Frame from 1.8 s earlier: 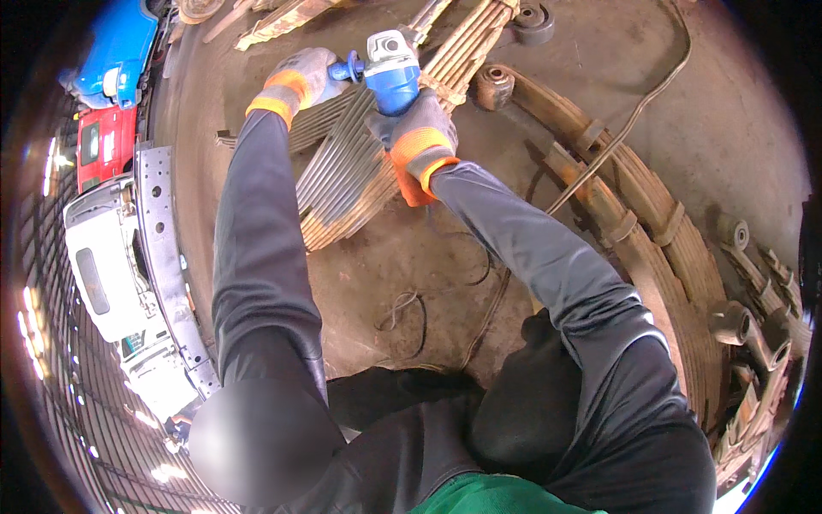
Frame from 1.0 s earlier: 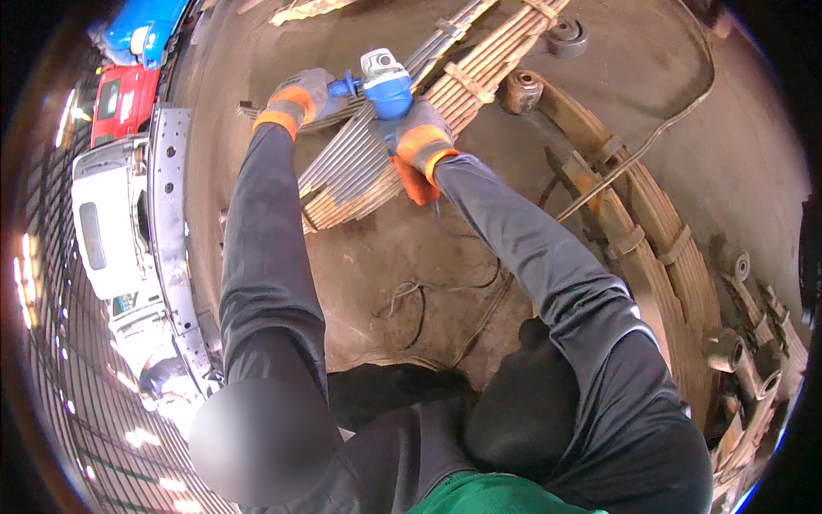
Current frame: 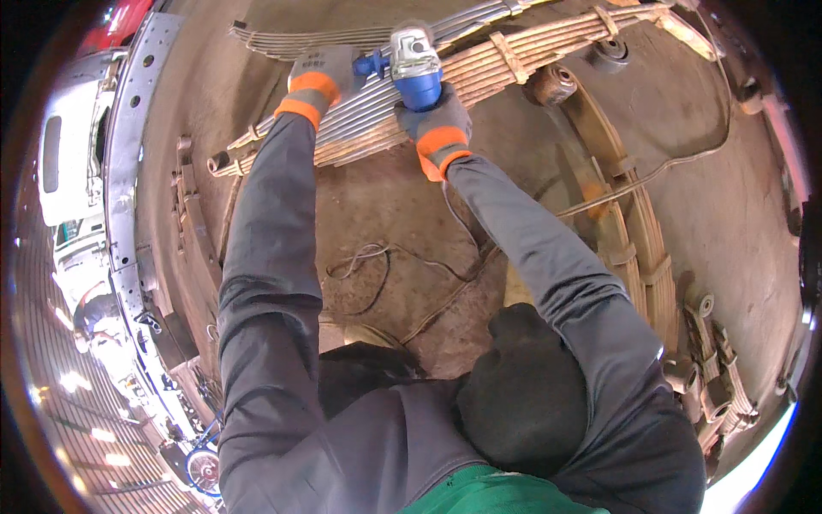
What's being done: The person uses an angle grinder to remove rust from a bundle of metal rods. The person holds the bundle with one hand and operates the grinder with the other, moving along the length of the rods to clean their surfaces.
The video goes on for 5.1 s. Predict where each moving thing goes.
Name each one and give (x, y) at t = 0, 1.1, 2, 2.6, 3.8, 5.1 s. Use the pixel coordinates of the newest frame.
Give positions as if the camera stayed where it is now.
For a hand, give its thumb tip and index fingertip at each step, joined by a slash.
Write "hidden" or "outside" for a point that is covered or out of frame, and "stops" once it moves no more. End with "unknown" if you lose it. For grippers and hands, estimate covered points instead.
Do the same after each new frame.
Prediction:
blue and orange angle grinder: (417, 82) (414, 74) (427, 82) (446, 50) (350, 102) (297, 104)
left hand: (352, 72)/(354, 66) (371, 52)/(360, 43) (382, 55)/(376, 41) (375, 44)/(371, 35) (341, 137)/(342, 136) (300, 141)/(300, 144)
right hand: (395, 107)/(422, 96) (393, 95)/(419, 82) (398, 94)/(426, 84) (421, 80)/(441, 64) (362, 121)/(358, 87) (315, 116)/(315, 102)

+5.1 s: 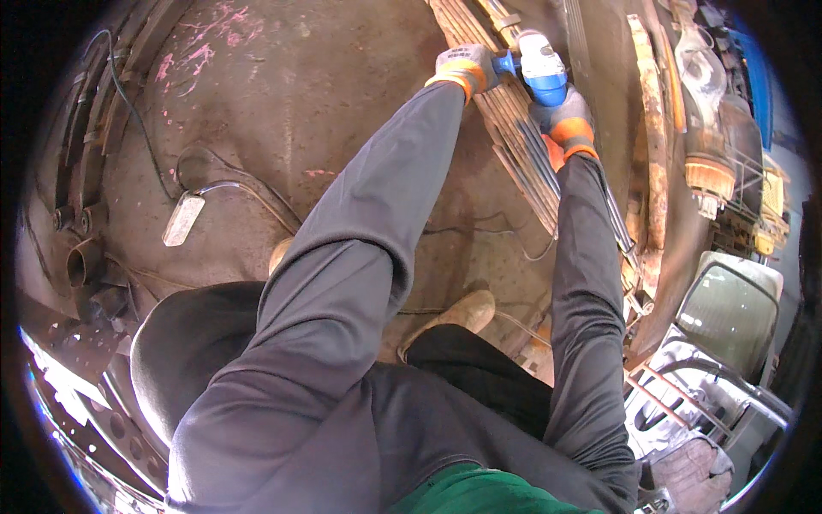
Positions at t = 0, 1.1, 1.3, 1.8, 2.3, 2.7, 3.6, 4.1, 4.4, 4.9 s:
blue and orange angle grinder: (546, 81) (557, 116) (550, 102) (549, 68) (531, 54) (565, 79) (565, 126) (551, 203) (549, 197) (522, 145)
left hand: (495, 77)/(479, 66) (504, 108)/(498, 98) (493, 92)/(489, 83) (493, 59)/(481, 54) (478, 51)/(464, 45) (509, 64)/(497, 55) (513, 112)/(502, 104) (512, 186)/(506, 176) (508, 179)/(502, 170) (477, 136)/(476, 130)
right hand: (536, 104)/(543, 96) (542, 139)/(562, 122) (531, 123)/(552, 105) (532, 96)/(549, 87) (522, 83)/(536, 78) (548, 103)/(558, 98) (546, 149)/(563, 136) (531, 218)/(561, 201) (528, 215)/(559, 197) (512, 169)/(537, 158)

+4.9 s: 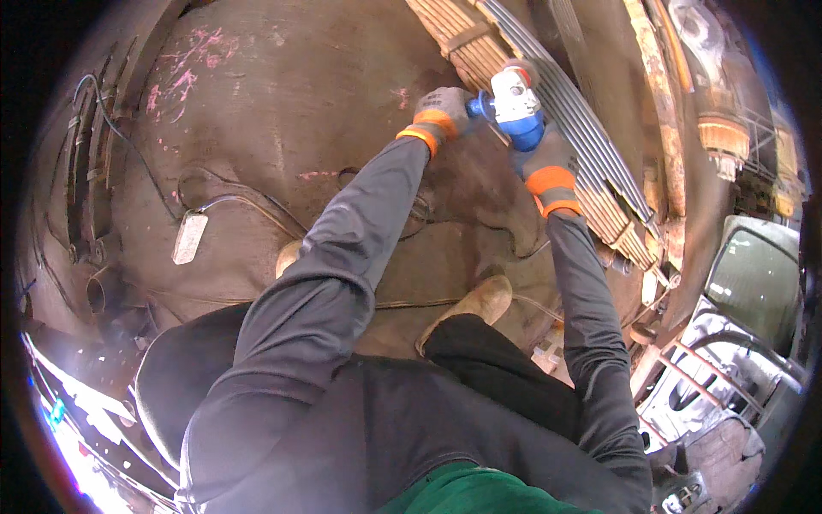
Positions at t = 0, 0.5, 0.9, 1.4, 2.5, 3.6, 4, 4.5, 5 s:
blue and orange angle grinder: (519, 120) (505, 100) (493, 92) (506, 118) (489, 97) (489, 96) (503, 113) (530, 135) (512, 106)
left hand: (471, 116)/(470, 110) (465, 105)/(458, 100) (450, 101)/(447, 92) (457, 120)/(456, 113) (449, 105)/(446, 98) (446, 97)/(439, 92) (453, 111)/(451, 106) (476, 126)/(471, 120) (464, 105)/(454, 98)
right hand: (511, 145)/(537, 131) (493, 123)/(524, 105) (493, 105)/(507, 96) (504, 144)/(525, 122) (482, 129)/(508, 109) (482, 122)/(506, 106) (489, 140)/(519, 124) (519, 158)/(543, 142) (502, 135)/(525, 123)

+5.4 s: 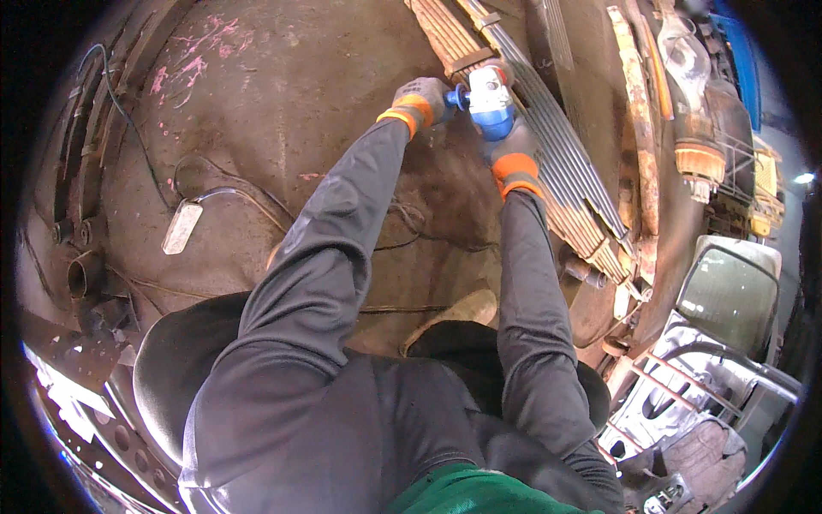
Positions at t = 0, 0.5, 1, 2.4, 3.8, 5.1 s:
blue and orange angle grinder: (491, 111) (505, 128) (532, 168) (538, 150) (510, 94) (516, 96)
left hand: (449, 109)/(440, 103) (459, 121)/(451, 117) (483, 156)/(475, 148) (485, 137)/(477, 129) (459, 85)/(444, 77) (459, 82)/(447, 74)
right hand: (481, 137)/(502, 121) (494, 154)/(513, 140) (513, 192)/(540, 176) (517, 172)/(536, 161) (492, 125)/(502, 119) (493, 125)/(500, 117)

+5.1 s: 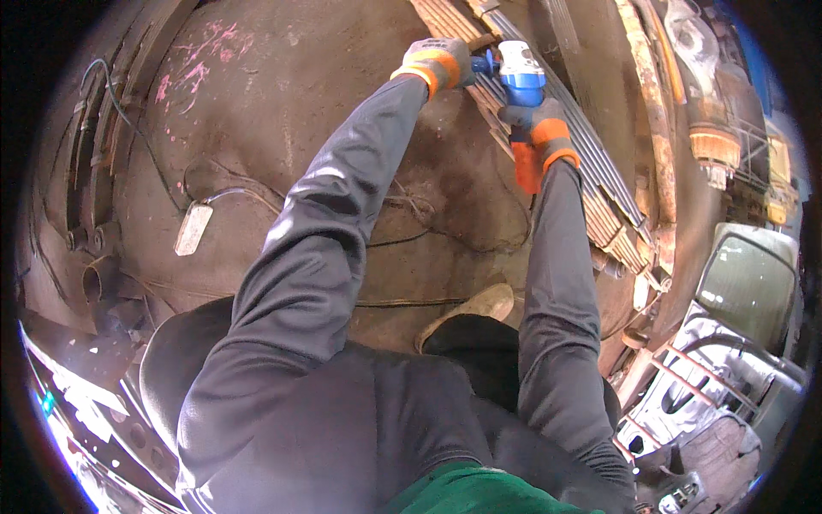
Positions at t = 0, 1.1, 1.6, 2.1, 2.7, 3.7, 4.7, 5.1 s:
blue and orange angle grinder: (521, 82) (541, 134) (530, 120) (503, 87) (544, 138) (535, 92) (518, 104) (525, 82)
left hand: (463, 70)/(450, 63) (490, 117)/(485, 110) (477, 106)/(467, 98) (457, 86)/(446, 78) (491, 126)/(482, 117) (482, 68)/(474, 56) (458, 82)/(444, 70) (475, 74)/(457, 68)
right hand: (500, 113)/(508, 104) (519, 152)/(545, 140) (512, 141)/(533, 131) (491, 118)/(514, 99) (528, 161)/(546, 144) (519, 120)/(526, 121) (496, 130)/(505, 129) (514, 115)/(521, 110)

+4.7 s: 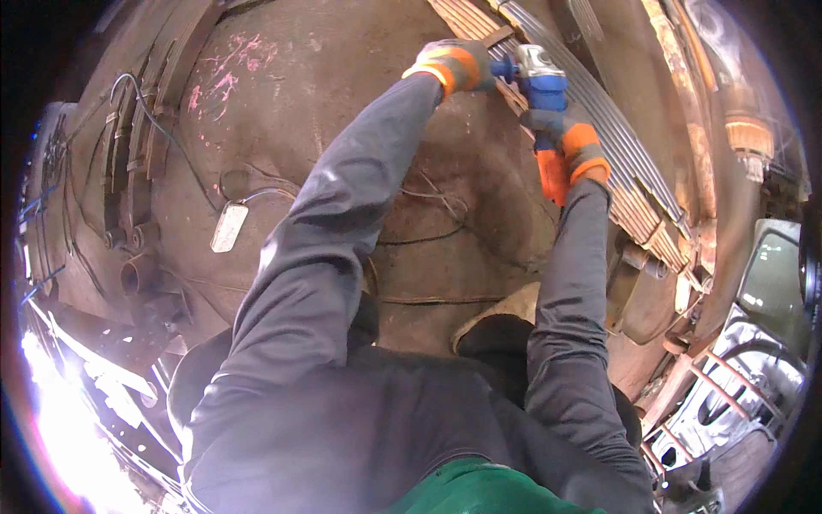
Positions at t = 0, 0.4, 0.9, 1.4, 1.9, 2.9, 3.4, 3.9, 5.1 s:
blue and orange angle grinder: (545, 90) (549, 67) (584, 160) (552, 127) (546, 114) (530, 123) (560, 149) (551, 152) (568, 156)
left hand: (482, 71)/(467, 61) (499, 63)/(481, 58) (530, 151)/(520, 146) (503, 133)/(498, 130) (496, 121)/(492, 116) (493, 132)/(485, 129) (518, 152)/(514, 146) (513, 154)/(509, 148) (525, 160)/(523, 155)
right hand: (525, 118)/(534, 117) (542, 101)/(550, 97) (571, 189)/(587, 168) (551, 160)/(563, 134) (543, 145)/(560, 126) (536, 154)/(551, 132) (556, 177)/(573, 147) (550, 178)/(567, 149) (564, 179)/(582, 154)

